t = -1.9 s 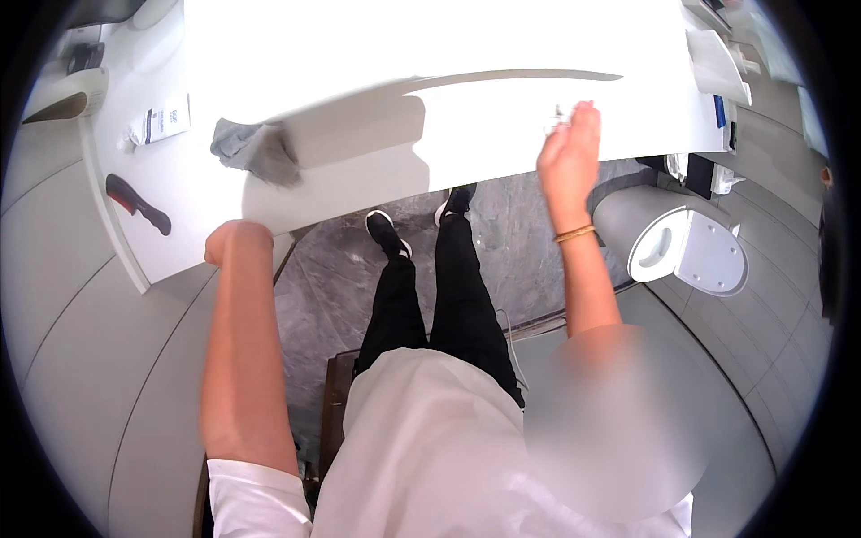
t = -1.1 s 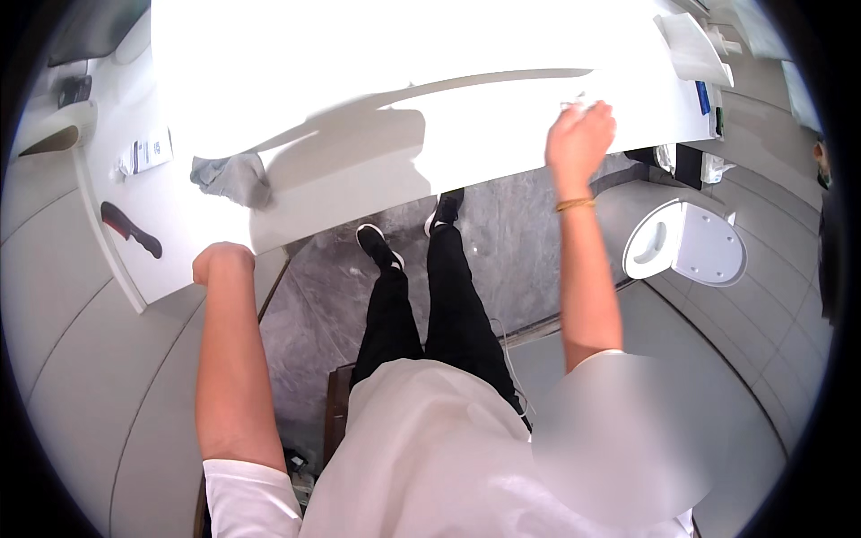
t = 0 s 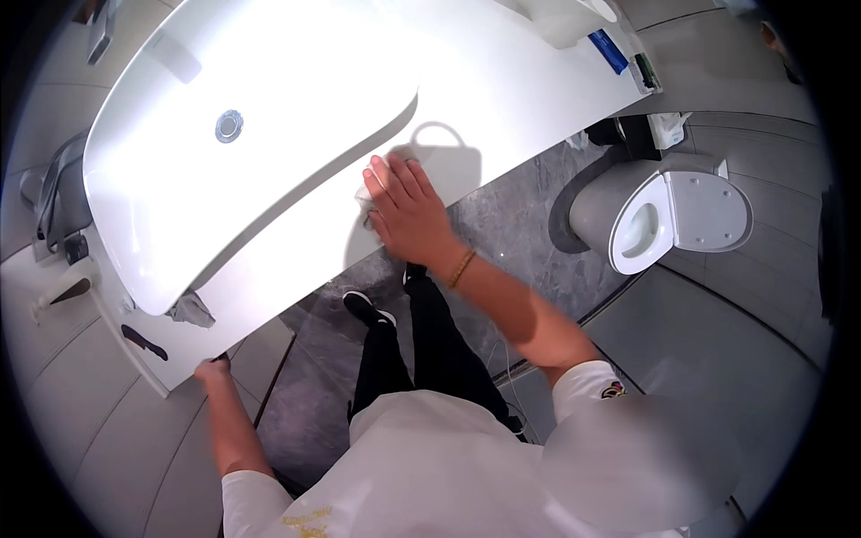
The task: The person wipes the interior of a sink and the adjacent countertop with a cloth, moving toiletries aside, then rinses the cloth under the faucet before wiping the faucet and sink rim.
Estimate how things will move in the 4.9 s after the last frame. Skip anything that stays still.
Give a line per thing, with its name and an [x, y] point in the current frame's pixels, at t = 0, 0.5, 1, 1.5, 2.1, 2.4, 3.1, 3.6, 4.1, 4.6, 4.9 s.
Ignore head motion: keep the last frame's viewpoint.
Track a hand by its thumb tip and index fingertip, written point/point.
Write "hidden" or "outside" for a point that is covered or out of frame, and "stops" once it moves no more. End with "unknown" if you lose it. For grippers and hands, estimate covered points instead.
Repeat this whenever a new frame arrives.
white wiping tissue: [373, 213] [433, 126] [441, 58] [429, 9] [397, 70] outside outside outside outside [449, 40] [449, 117]
left hand: [191, 353]/[195, 338] [309, 266]/[323, 251] [344, 292]/[345, 294] [355, 304]/[351, 313] [352, 308]/[346, 309] [352, 316]/[348, 316] [351, 311]/[345, 311] [348, 313]/[345, 325] [354, 318]/[355, 333] [352, 312]/[351, 325] [352, 314]/[349, 324]
right hand: [389, 200]/[388, 162] [445, 130]/[446, 104] [441, 65]/[449, 35] [415, 18]/outside [403, 72]/[381, 42] [338, 22]/[321, 2] outside outside [443, 11]/outside [462, 45]/[444, 12] [461, 114]/[432, 83]

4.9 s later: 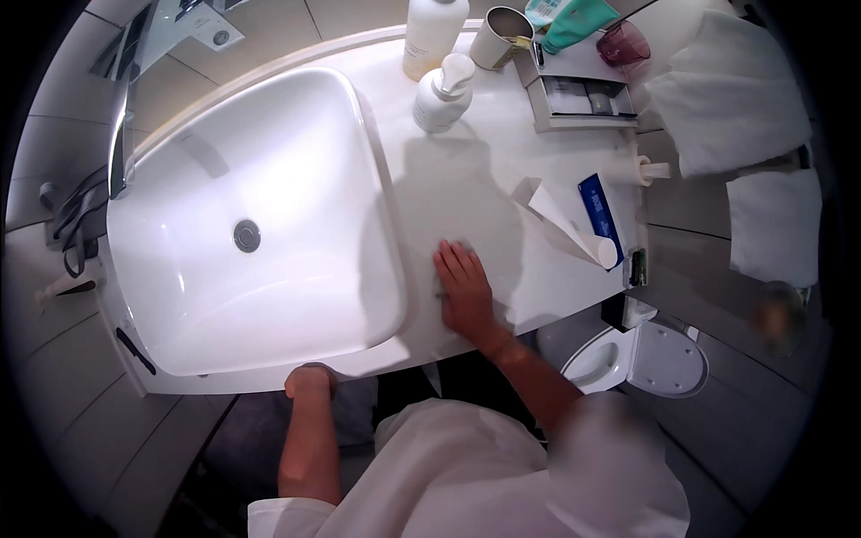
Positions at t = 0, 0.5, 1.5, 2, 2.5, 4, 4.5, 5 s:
white wiping tissue: [440, 285] [395, 120] [493, 307] [499, 299] [550, 272] [560, 252] [581, 278] [584, 287]
left hand: [320, 391]/[316, 395] [324, 383]/[321, 388] [303, 356]/[303, 358] [287, 349]/[287, 351] unknown
right hand: [452, 283]/[436, 250] [383, 158]/[373, 131] [490, 303]/[492, 285] [472, 311]/[485, 293] [538, 293]/[535, 274] [545, 278]/[550, 257] [566, 292]/[574, 274] [573, 301]/[579, 287]

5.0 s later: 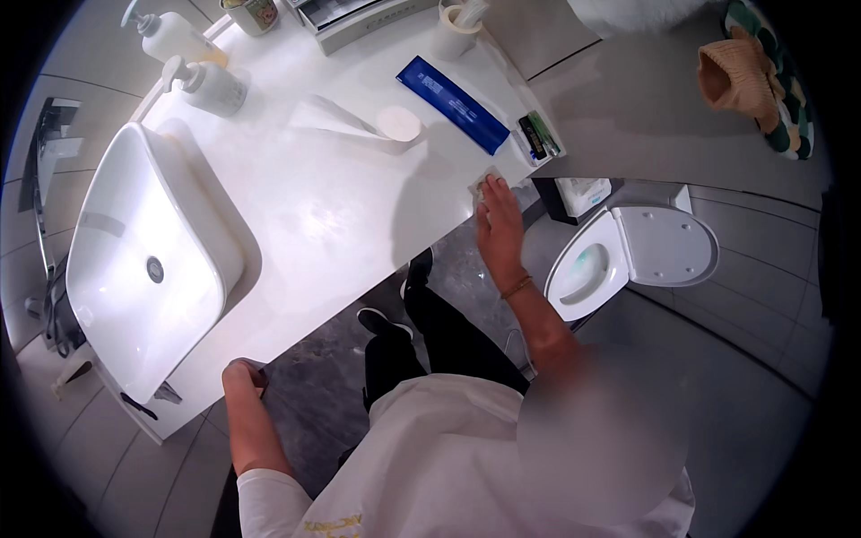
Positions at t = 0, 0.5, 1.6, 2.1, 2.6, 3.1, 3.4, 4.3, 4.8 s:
white wiping tissue: [482, 186] [484, 189] [341, 222] [305, 252] [278, 259] [265, 306] [245, 322] [185, 384] [212, 362]
left hand: [253, 371]/[256, 382] [258, 378]/[258, 386] [261, 386]/[261, 392] [263, 386]/[263, 389] [269, 376]/[271, 376] [257, 351]/[266, 349] [272, 348]/[280, 338] [436, 417]/[437, 420] [193, 405]/[179, 404]
right hand: [476, 207]/[474, 188] [480, 217]/[475, 197] [345, 239]/[334, 215] [308, 263]/[293, 234] [283, 268]/[274, 236] [272, 313]/[255, 285] [256, 326]/[231, 310] [198, 385]/[179, 382] [224, 366]/[204, 360]

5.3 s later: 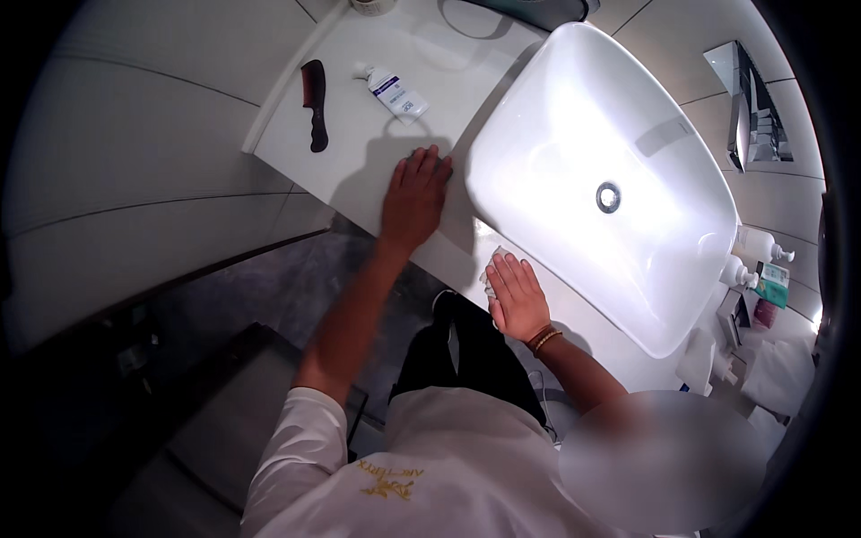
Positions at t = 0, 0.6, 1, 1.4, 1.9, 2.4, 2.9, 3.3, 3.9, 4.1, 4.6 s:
white wiping tissue: [492, 273] [476, 272] [452, 141] [427, 171] [485, 84] [512, 43] [496, 38] [479, 31] [507, 46] [526, 64] [458, 146]
gray cloth: [439, 164] [409, 166] [389, 158] stops
left hand: [440, 183]/[445, 155] [405, 186]/[417, 154] [311, 208]/[297, 187] [290, 169]/[307, 167] [295, 180]/[289, 194] [283, 189]/[293, 201] [290, 182]/[293, 198] [284, 186]/[293, 200] [289, 187]/[294, 200] [292, 189]/[296, 200] [286, 176]/[296, 188]
right hand: [494, 295]/[490, 264] [477, 289]/[477, 256] [422, 173]/[439, 142] [418, 188]/[438, 157] [477, 89]/[504, 78] [504, 45]/[529, 39] [487, 42]/[512, 31] [466, 36]/[492, 26] [506, 44]/[532, 36] [523, 61]/[549, 57] [445, 171]/[464, 140]

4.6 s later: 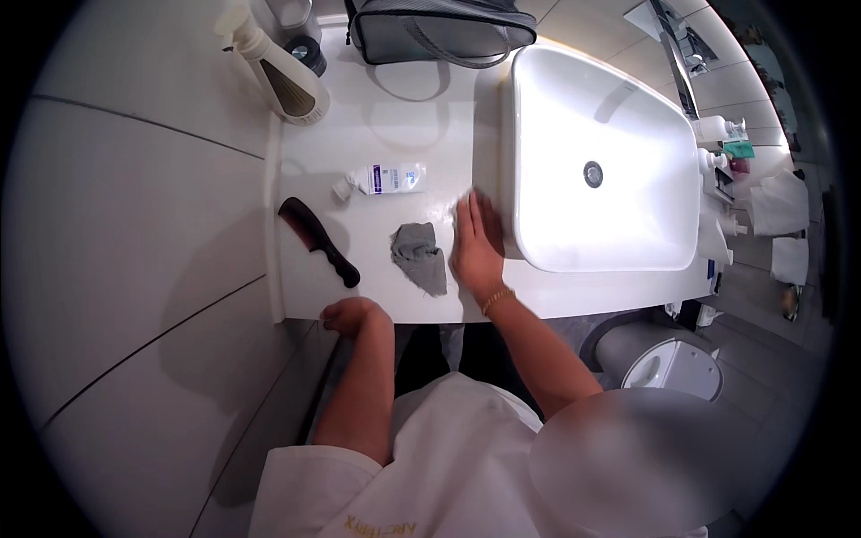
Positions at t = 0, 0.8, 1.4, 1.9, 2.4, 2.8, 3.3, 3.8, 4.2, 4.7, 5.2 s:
white wiping tissue: [460, 204] [452, 174] [469, 79] [470, 138] [498, 285] [467, 236] [524, 278] [461, 238] [466, 255] [500, 290] [586, 294]
left hand: [321, 312]/[331, 314] [323, 307]/[333, 310] [332, 306]/[331, 317] [329, 309]/[332, 315] [323, 313]/[335, 313] [324, 310]/[337, 311] [322, 311]/[335, 311] [317, 310]/[331, 309] [315, 308]/[331, 307] [296, 302]/[299, 301] [298, 300]/[295, 297]
right hand: [461, 232]/[463, 197] [454, 184]/[463, 157] [465, 85]/[482, 66] [464, 143]/[484, 123] [490, 304]/[499, 276] [467, 257]/[471, 226] [520, 289]/[530, 265] [469, 270]/[459, 245] [470, 286]/[460, 258] [502, 315]/[501, 291] [582, 300]/[596, 280]

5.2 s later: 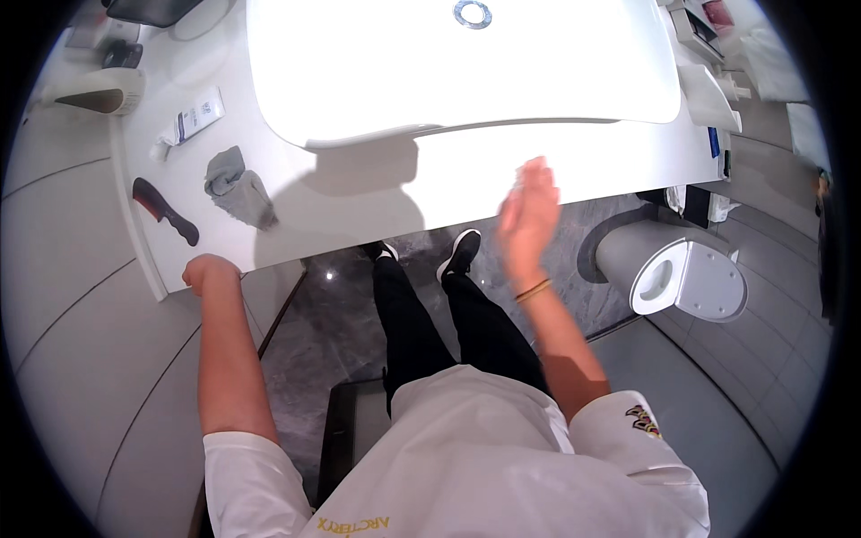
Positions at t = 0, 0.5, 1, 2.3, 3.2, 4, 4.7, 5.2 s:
white wiping tissue: [519, 182] [493, 164] [590, 138] [643, 104] outside outside outside outside
left hand: [195, 272]/[200, 269] [193, 273]/[204, 261] [195, 272]/[203, 264] [196, 262]/[201, 259] [212, 279]/[217, 275] [222, 316]/[223, 317] [236, 304]/[234, 308] [229, 299]/[230, 303]
right hand: [516, 191]/[530, 159] [498, 177]/[493, 152] [623, 112]/[625, 87] [654, 102]/[662, 83] outside outside outside outside

